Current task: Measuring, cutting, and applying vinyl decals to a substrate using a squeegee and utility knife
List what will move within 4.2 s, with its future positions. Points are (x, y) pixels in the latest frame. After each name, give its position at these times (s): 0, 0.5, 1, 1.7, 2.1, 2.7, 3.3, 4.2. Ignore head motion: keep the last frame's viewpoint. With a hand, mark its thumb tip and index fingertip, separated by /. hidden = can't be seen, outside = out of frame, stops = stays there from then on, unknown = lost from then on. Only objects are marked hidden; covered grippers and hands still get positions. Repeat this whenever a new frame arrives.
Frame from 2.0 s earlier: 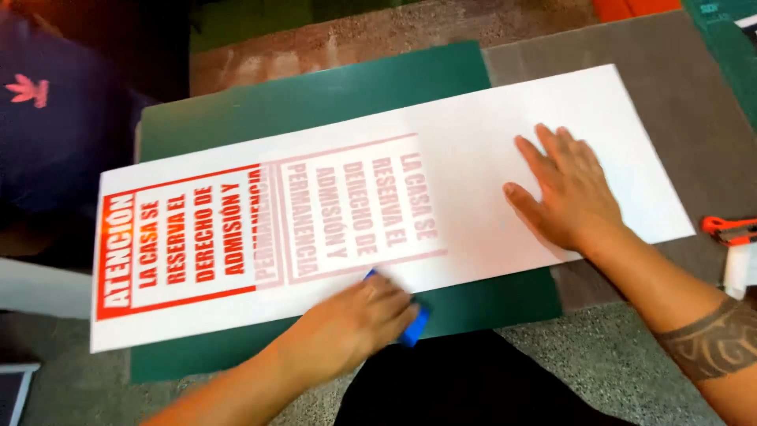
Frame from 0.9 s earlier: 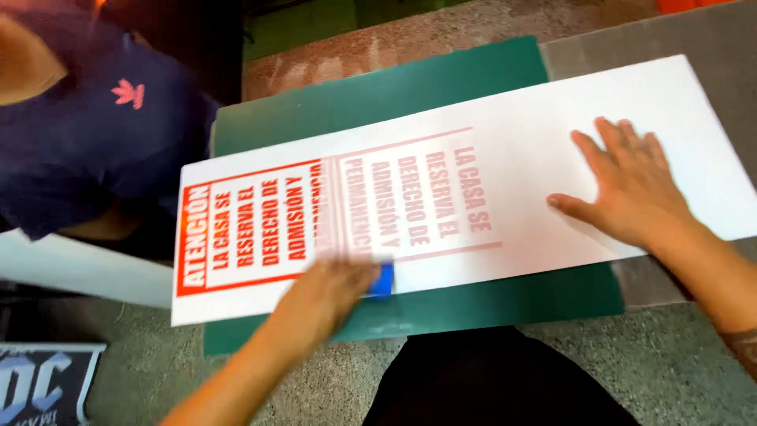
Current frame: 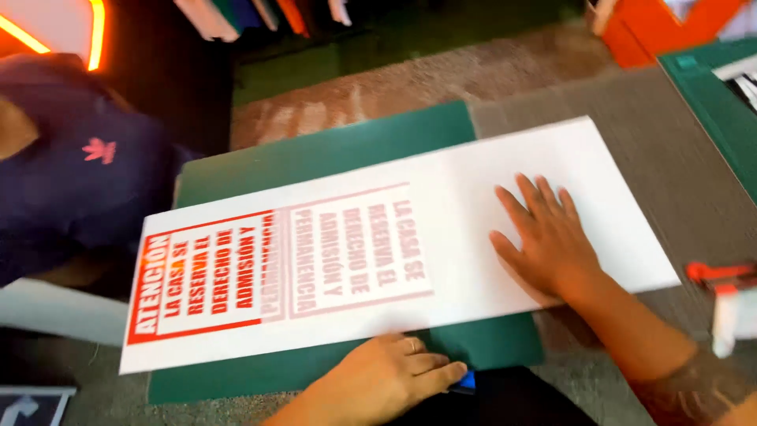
blue squeegee: (457, 379) (233, 216) (246, 209) (240, 210) (241, 212) (243, 212) (238, 214) (197, 192)
left hand: (439, 373)/(455, 362) (216, 210)/(197, 198) (223, 215)/(211, 196) (213, 219)/(205, 200) (216, 217)/(205, 197) (213, 215)/(205, 198) (206, 220)/(199, 202) (160, 213)/(146, 197)
right hand: (492, 235)/(498, 192) (353, 293)/(338, 286) (248, 345)/(234, 353) (236, 344)/(225, 353) (259, 331)/(258, 318) (278, 327)/(295, 326) (269, 326)/(285, 315) (284, 314)/(295, 320)

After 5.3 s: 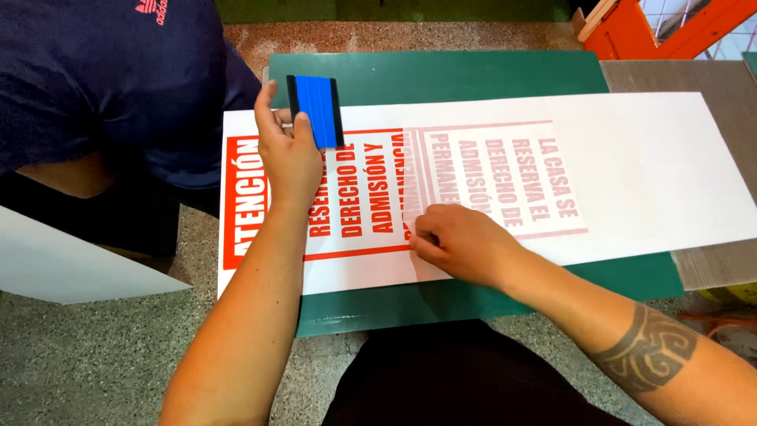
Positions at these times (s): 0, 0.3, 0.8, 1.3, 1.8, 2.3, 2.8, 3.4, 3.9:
blue squeegee: (315, 112) (319, 119) (323, 120) (353, 146) (344, 152) stops
red lettering decal on transfer tape: (494, 189) (496, 188) (496, 186) (494, 187) (495, 190) (490, 189) (494, 191) (509, 187) (538, 163)
left hand: (295, 119)/(270, 87) (303, 121)/(276, 84) (304, 124)/(285, 88) (379, 182)/(382, 136) (412, 188)/(419, 185) (419, 179)/(437, 177) (393, 150)/(398, 136) (383, 144)/(392, 126) (435, 187)/(444, 148)
right hand: (413, 238)/(432, 248) (435, 231)/(450, 243) (455, 204)/(461, 224) (453, 208)/(463, 226) (452, 212)/(464, 227) (427, 196)/(445, 202) (437, 186)/(457, 201) (463, 169)/(471, 179) (593, 146)/(586, 142)

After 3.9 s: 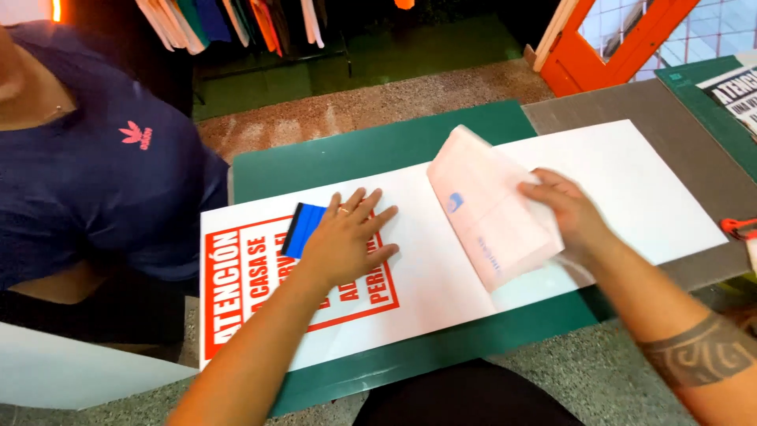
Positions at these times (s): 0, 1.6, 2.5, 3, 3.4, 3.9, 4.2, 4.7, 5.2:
blue squeegee: (306, 232) (309, 229) (524, 214) (494, 192) (570, 181) (607, 207) (636, 239) (597, 227) (435, 258)
red lettering decal on transfer tape: (492, 207) (538, 207) (574, 214) (562, 219) (561, 224) (577, 225) (570, 225) (569, 222) (559, 221)
white backing paper with blue logos: (492, 207) (536, 211) (580, 213) (568, 218) (568, 223) (583, 230) (573, 227) (576, 221) (561, 224)
left hand: (392, 249)/(395, 212) (322, 237)/(301, 218) (504, 228)/(510, 213) (490, 184)/(478, 197) (563, 170)/(546, 184) (601, 195)/(579, 202) (631, 237)/(608, 236) (588, 220)/(571, 235) (427, 247)/(426, 267)
right hand: (524, 191)/(519, 188) (589, 205)/(596, 209) (650, 206)/(657, 220) (639, 214)/(651, 225) (646, 215)/(655, 224) (663, 217)/(656, 224) (656, 218)/(653, 227) (650, 217)/(650, 228) (637, 213)/(661, 221)

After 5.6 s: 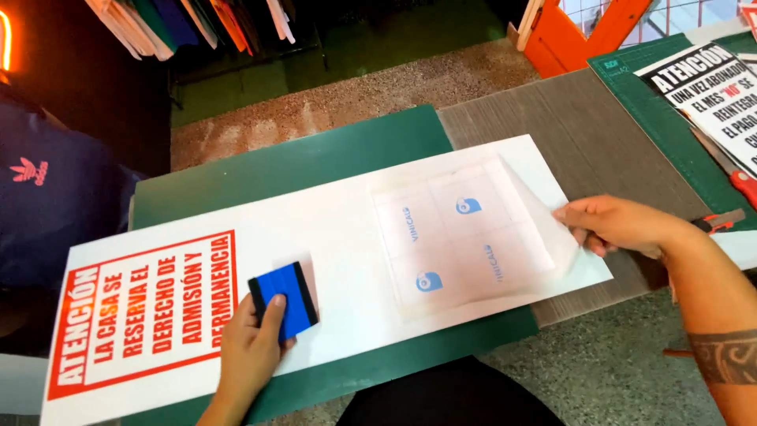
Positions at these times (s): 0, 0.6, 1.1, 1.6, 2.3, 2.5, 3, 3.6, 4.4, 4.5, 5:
blue squeegee: (284, 303) (282, 291) (431, 219) (487, 191) (341, 228) (380, 234) (529, 252) (328, 304) (175, 272) (182, 270) (182, 270)
left hand: (281, 297)/(283, 310) (278, 282)/(286, 291) (410, 215)/(435, 211) (483, 177)/(492, 186) (334, 212)/(349, 224) (371, 215)/(388, 223) (518, 237)/(527, 245) (324, 300)/(349, 295) (229, 259)/(211, 223) (288, 276)/(281, 243) (316, 295)/(297, 244)
right hand: (553, 219)/(565, 238) (504, 166)/(505, 145) (522, 183)/(509, 174) (513, 210)/(513, 192) (513, 231)/(510, 200) (520, 223)/(515, 200) (544, 227)/(540, 205) (550, 265)/(535, 233) (394, 199)/(369, 197) (394, 198)/(379, 198) (378, 195)/(384, 189)

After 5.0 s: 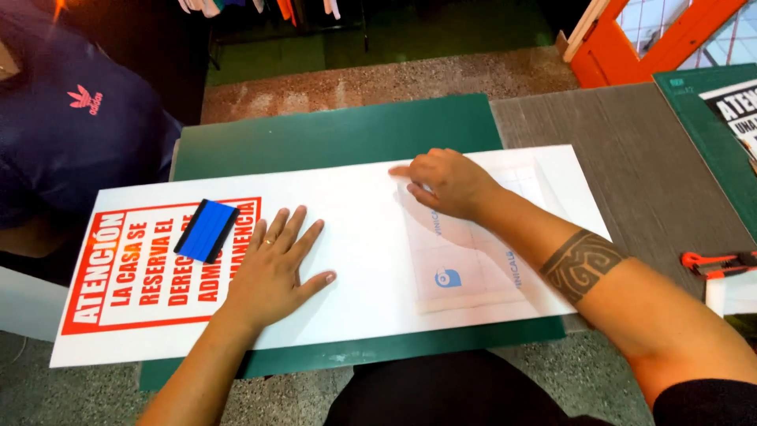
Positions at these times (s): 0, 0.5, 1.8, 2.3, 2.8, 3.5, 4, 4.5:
white backing paper with blue logos: (479, 241) (477, 242) (502, 247) (490, 230) (491, 228) (518, 226) (526, 225) (540, 223)
left hand: (332, 275)/(320, 222) (331, 277)/(320, 222) (332, 274)/(325, 220) (431, 280)/(437, 244) (396, 265)/(402, 236) (395, 264)/(401, 239) (399, 264)/(403, 240) (395, 267)/(398, 244)
right hand: (408, 185)/(414, 180) (418, 189)/(422, 187) (470, 186)/(471, 184) (448, 242)/(429, 244) (480, 233)/(479, 236) (529, 220)/(493, 228) (570, 215)/(510, 221) (585, 218)/(529, 223)

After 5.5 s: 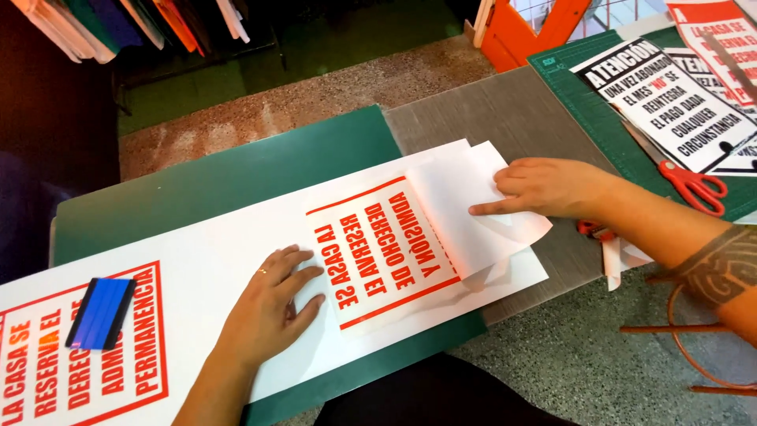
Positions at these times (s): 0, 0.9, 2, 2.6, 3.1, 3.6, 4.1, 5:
blue squeegee: (101, 314) (101, 314) (101, 314) (101, 314) (101, 314) (103, 308) (114, 413) outside
long white sign board: (248, 298) (248, 298) (248, 298) (248, 298) (248, 298) (248, 298) (248, 298) outside
red lettering decal on transfer tape: (393, 246) (393, 246) (393, 246) (393, 246) (403, 227) (394, 231) (308, 311) outside
white backing paper with blue logos: (475, 208) (507, 196) (564, 141) stops
left hand: (323, 296)/(321, 272) (319, 298)/(320, 272) (320, 299)/(314, 269) (317, 293)/(313, 259) (291, 281)/(284, 240) (126, 313)/(90, 289) outside/(81, 394) outside
right hand: (527, 185)/(473, 208) (567, 172)/(520, 186) (642, 123)/(597, 116) (464, 213)/(465, 198) (458, 164)/(447, 149) (447, 155)/(428, 163) (376, 250)/(350, 245) unknown

